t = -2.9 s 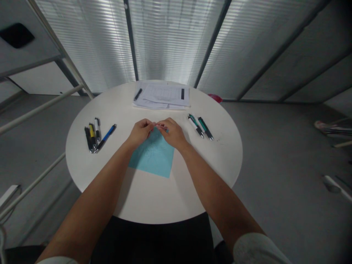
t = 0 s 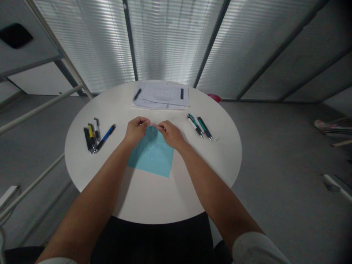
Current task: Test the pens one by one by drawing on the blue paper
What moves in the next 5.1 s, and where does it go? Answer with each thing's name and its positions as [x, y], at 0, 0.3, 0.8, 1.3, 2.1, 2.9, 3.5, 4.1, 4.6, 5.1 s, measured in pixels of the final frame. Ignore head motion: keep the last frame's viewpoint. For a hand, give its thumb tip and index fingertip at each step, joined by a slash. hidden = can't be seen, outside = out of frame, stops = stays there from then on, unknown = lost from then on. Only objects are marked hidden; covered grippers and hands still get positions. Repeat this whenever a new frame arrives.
pink pen: [155, 125] [155, 125] [155, 125] [154, 121] [173, 124] [172, 121] [172, 125] [181, 124] [173, 130] [178, 119]
left hand: [150, 122]/[149, 123] [151, 122]/[149, 123] [150, 121]/[149, 122] [143, 117]/[141, 118] [143, 127]/[147, 127] [147, 131]/[150, 130] stops
right hand: [158, 127]/[158, 129] [159, 127]/[158, 131] [158, 127]/[157, 128] [166, 120]/[164, 120] [190, 110]/[180, 121] [171, 113]/[168, 121] [162, 123]/[166, 131] [176, 115]/[175, 126] [171, 114]/[170, 115] [173, 118]/[173, 110]

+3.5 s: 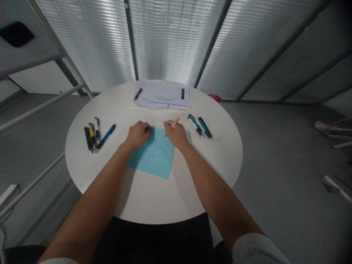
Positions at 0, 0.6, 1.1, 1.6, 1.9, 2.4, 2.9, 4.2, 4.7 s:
pink pen: [173, 125] [182, 124] [174, 130] [179, 119] [180, 119] [184, 121] [188, 124] [190, 127] [190, 127]
left hand: [148, 131]/[151, 130] [148, 131]/[151, 130] [148, 131]/[152, 131] [148, 131]/[152, 130] [148, 131]/[151, 130] [148, 130]/[151, 130] [148, 131]/[151, 130] [127, 124]/[120, 119] [122, 123]/[114, 120]
right hand: [163, 123]/[167, 131] [177, 115]/[176, 126] [172, 115]/[171, 115] [174, 118]/[174, 110] [180, 123]/[178, 111] [188, 124]/[185, 115] [188, 120]/[185, 121] [166, 129]/[162, 130] [166, 129]/[162, 130]

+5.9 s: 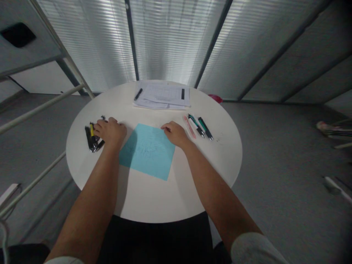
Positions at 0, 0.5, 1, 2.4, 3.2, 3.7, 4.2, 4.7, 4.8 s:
blue pen with black grip: [105, 139] [128, 135] [155, 131] [159, 119] stops
left hand: [120, 125]/[114, 123] [120, 124]/[118, 123] [159, 133]/[158, 130] [146, 117]/[145, 118] stops
right hand: [166, 129]/[161, 130] [166, 129]/[161, 129] [162, 126]/[162, 131] [176, 113]/[175, 125] [174, 113]/[172, 124] stops

